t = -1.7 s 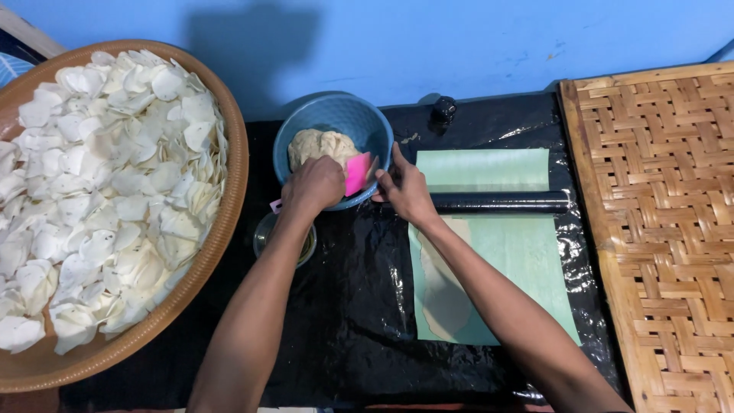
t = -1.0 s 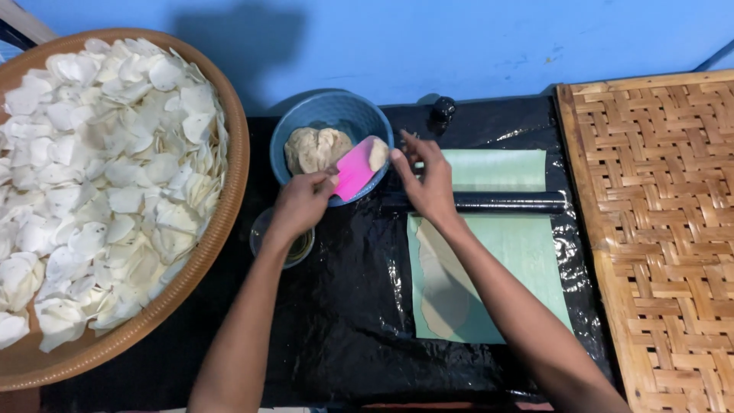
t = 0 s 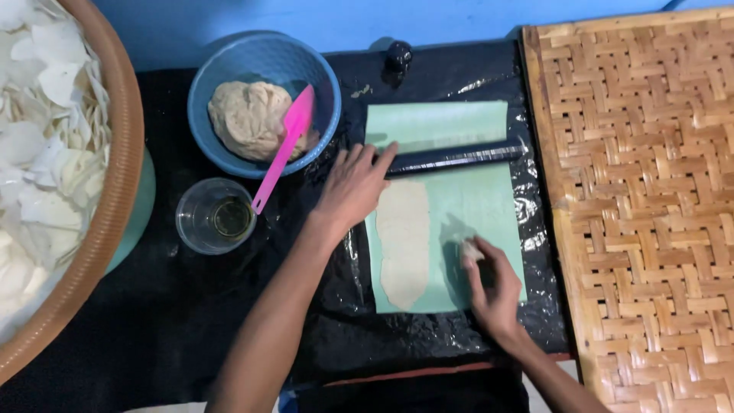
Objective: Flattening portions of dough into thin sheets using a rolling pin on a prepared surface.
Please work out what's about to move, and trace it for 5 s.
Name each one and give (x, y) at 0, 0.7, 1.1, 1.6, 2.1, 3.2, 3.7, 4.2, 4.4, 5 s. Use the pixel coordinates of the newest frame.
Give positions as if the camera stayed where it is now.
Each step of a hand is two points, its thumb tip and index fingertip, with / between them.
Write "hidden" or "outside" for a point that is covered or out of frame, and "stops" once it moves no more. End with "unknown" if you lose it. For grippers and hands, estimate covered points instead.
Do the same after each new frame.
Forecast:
black rolling pin: (430, 161) (418, 171) (437, 233) (424, 250) (423, 232) (424, 269) (422, 261) (424, 257) (422, 271) (420, 249)
small portion of dough: (470, 250) (419, 248) (420, 248) (422, 249) (424, 250) (419, 242) (418, 236) (419, 236) (421, 239) (417, 233)
left hand: (385, 183)/(393, 146) (371, 241)/(356, 204) (384, 269)/(389, 230) (375, 275)/(398, 241) (405, 230)/(385, 190) (387, 290)/(408, 263) (390, 277)/(397, 244) (412, 264)/(389, 222) (403, 291)/(393, 255) (395, 268)/(396, 234)
right hand: (470, 261)/(478, 237) (432, 265)/(418, 251) (470, 240)/(470, 223) (456, 252)/(462, 216) (453, 197)/(462, 165) (455, 275)/(462, 237) (453, 267)/(461, 229) (456, 246)/(466, 205) (455, 281)/(467, 240) (447, 262)/(454, 223)

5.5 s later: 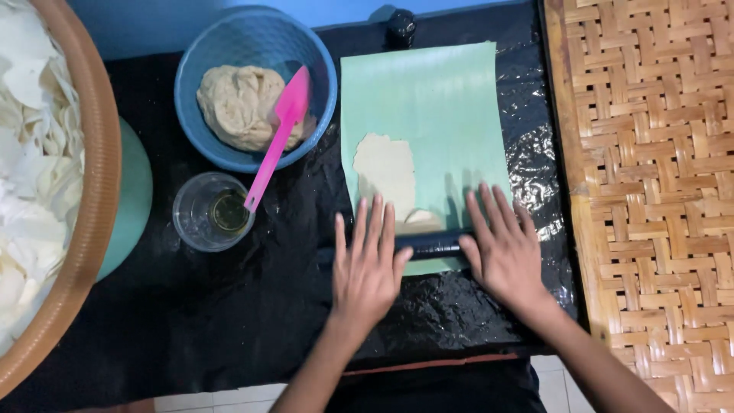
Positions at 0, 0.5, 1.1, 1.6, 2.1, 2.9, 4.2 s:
black rolling pin: (429, 245) (422, 254) (427, 225) (429, 214) (425, 235) (429, 219) (421, 215)
small portion of dough: (423, 226) (421, 221) (429, 233) (431, 239) (429, 254) (434, 241) (435, 247)
left hand: (409, 248)/(387, 202) (397, 272)/(396, 239) (413, 215)/(394, 178) (411, 165)/(384, 122) (392, 256)/(394, 223) (408, 206)/(390, 168) (394, 242)/(385, 205)
right hand: (462, 235)/(473, 191) (459, 270)/(475, 227) (463, 219)/(475, 181) (458, 162)/(485, 126) (468, 192)/(477, 170) (461, 201)/(470, 162) (458, 192)/(467, 176)

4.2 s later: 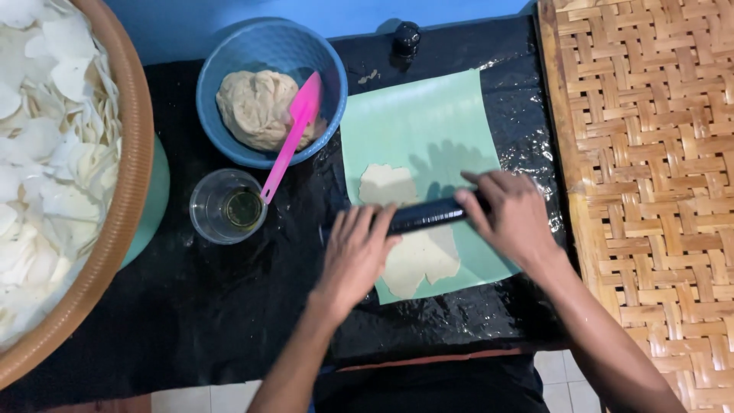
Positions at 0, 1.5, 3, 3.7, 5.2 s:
black rolling pin: (424, 216) (440, 214) (438, 233) (436, 218) (436, 198)
left hand: (398, 242)/(390, 207) (406, 222)/(391, 188) (403, 252)/(397, 221) (414, 242)/(388, 204) (411, 201)/(388, 165)
right hand: (460, 193)/(468, 178) (460, 222)/(465, 186) (455, 243)/(463, 211) (456, 225)/(464, 187) (443, 190)/(454, 152)

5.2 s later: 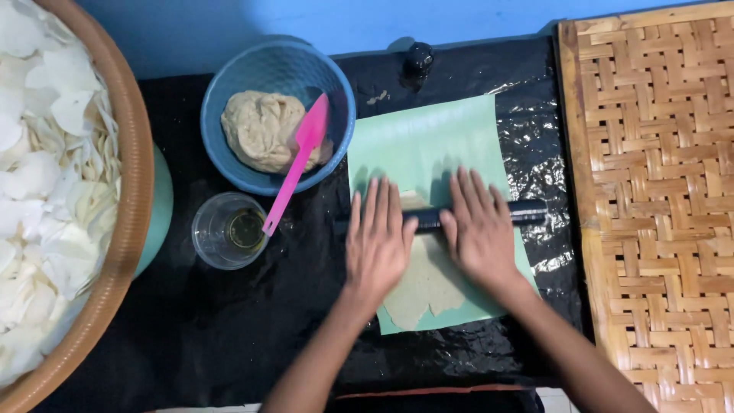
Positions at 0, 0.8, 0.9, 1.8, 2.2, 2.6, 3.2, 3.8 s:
black rolling pin: (439, 218) (441, 178) (440, 175) (432, 260) (425, 221) (426, 250) (422, 198) (422, 212)
left hand: (414, 219)/(391, 183) (408, 145)/(395, 104) (407, 157)/(400, 122) (403, 286)/(393, 255) (398, 209)/(381, 172) (378, 271)/(381, 246) (399, 175)/(382, 135) (388, 220)/(381, 188)
right hand: (447, 210)/(458, 171) (440, 130)/(450, 90) (439, 123)/(444, 89) (448, 273)/(443, 249) (438, 210)/(440, 173) (440, 267)/(448, 228) (425, 169)/(442, 125) (434, 226)/(443, 188)

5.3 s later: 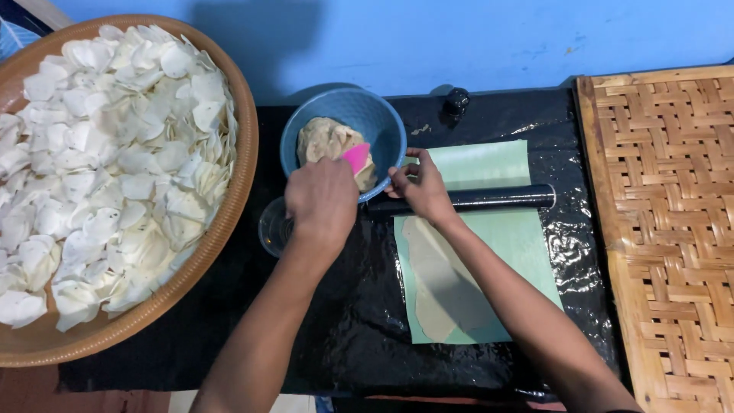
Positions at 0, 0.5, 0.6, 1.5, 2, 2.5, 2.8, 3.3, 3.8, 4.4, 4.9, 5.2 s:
pink plastic spatula: (342, 169) (341, 172) (341, 173) (343, 179) (352, 172) (346, 165) (392, 272) (439, 308) (356, 184) stops
black rolling pin: (461, 201) (461, 201) (461, 201) (461, 201) (461, 201) (461, 201) (461, 201) (461, 201) (461, 201) (466, 212) (470, 247) (474, 262)
small portion of dough: hidden hidden hidden hidden (386, 152) (376, 122) (429, 230) (508, 278) (511, 325) (496, 310) (485, 294) (486, 295)
light green sheet mat: (474, 239) (474, 239) (474, 239) (474, 239) (474, 239) (474, 239) (474, 239) (474, 239) (474, 239) (471, 241) (471, 224) (471, 224)
left hand: (336, 184)/(333, 192) (372, 180)/(366, 170) (379, 183)/(371, 175) (352, 185)/(339, 181) (368, 179)/(350, 182) (341, 179)/(342, 196) (389, 296)/(395, 300) (432, 331)/(433, 311) (380, 198)/(374, 172) (446, 237)/(447, 206) (436, 282)/(429, 243) (439, 294)/(432, 255)
right hand: (391, 169)/(402, 155) (393, 171)/(399, 154) (392, 174)/(399, 154) (391, 173)/(397, 159) (394, 171)/(401, 156) (389, 164)/(394, 149) (478, 212)/(471, 197) (502, 291)/(509, 268) (533, 335)/(517, 320) (530, 353)/(517, 336) (482, 315)/(489, 281) (487, 311)/(489, 288)

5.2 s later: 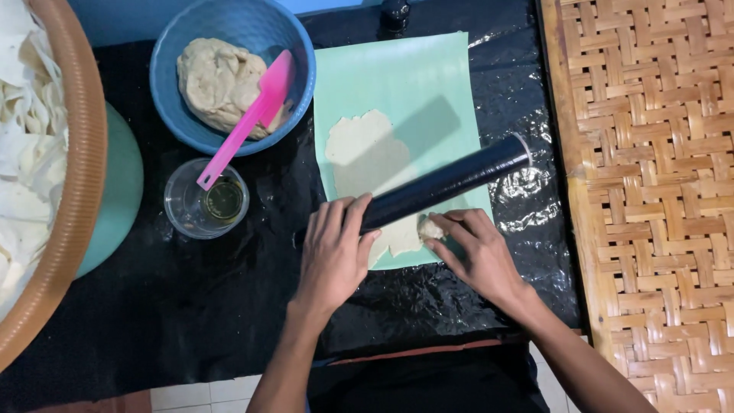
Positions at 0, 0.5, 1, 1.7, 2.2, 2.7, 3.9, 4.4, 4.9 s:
black rolling pin: (417, 194) (438, 233) (441, 224) (435, 232) (440, 247) (437, 255) (438, 222) (434, 204) (430, 222)
left hand: (377, 234)/(364, 193) (407, 257)/(406, 223) (425, 222)/(398, 179) (411, 250)/(408, 211) (391, 264)/(416, 236) (403, 271)/(409, 241) (395, 245)/(396, 211) (405, 199)/(389, 161) (397, 244)/(393, 204)
right hand: (432, 243)/(434, 219) (460, 236)/(467, 198) (465, 199)/(465, 164) (469, 228)/(480, 197) (467, 256)/(481, 216) (470, 274)/(485, 240) (470, 246)/(479, 216) (470, 192)/(465, 172) (471, 215)/(476, 191)

